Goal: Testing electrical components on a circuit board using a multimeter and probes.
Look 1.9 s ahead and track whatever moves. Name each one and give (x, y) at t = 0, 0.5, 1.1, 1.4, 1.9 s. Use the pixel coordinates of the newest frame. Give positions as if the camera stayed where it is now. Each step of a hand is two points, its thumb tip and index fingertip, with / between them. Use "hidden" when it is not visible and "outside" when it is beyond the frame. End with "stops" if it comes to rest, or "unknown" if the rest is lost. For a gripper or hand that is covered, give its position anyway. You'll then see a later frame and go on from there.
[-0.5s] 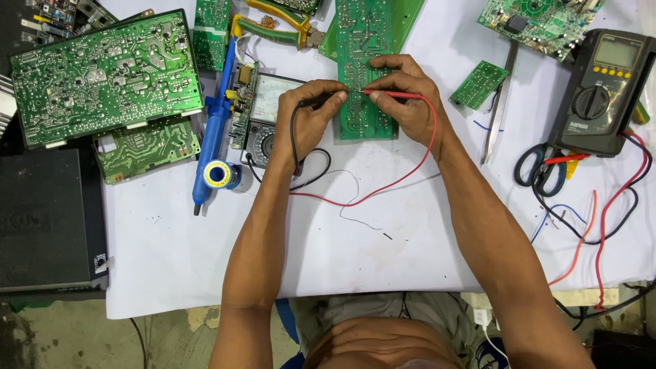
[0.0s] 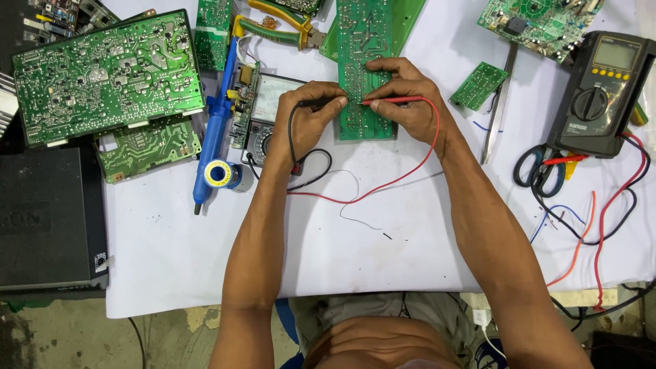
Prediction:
long green circuit board: (365, 64) (365, 64) (365, 64) (371, 69) (365, 87)
red multimeter probe: (395, 100) (398, 103) (394, 104) (404, 118) (400, 138)
black multimeter probe: (319, 101) (318, 106) (317, 106) (318, 115) (328, 127)
left hand: (345, 101)/(346, 96) (345, 107)/(348, 102) (344, 109)/(343, 104) (348, 117)/(347, 113) (348, 130)/(350, 126)
right hand: (371, 104)/(366, 99) (373, 106)/(370, 103) (370, 110)/(367, 109) (379, 114)/(376, 109) (376, 138)/(376, 130)

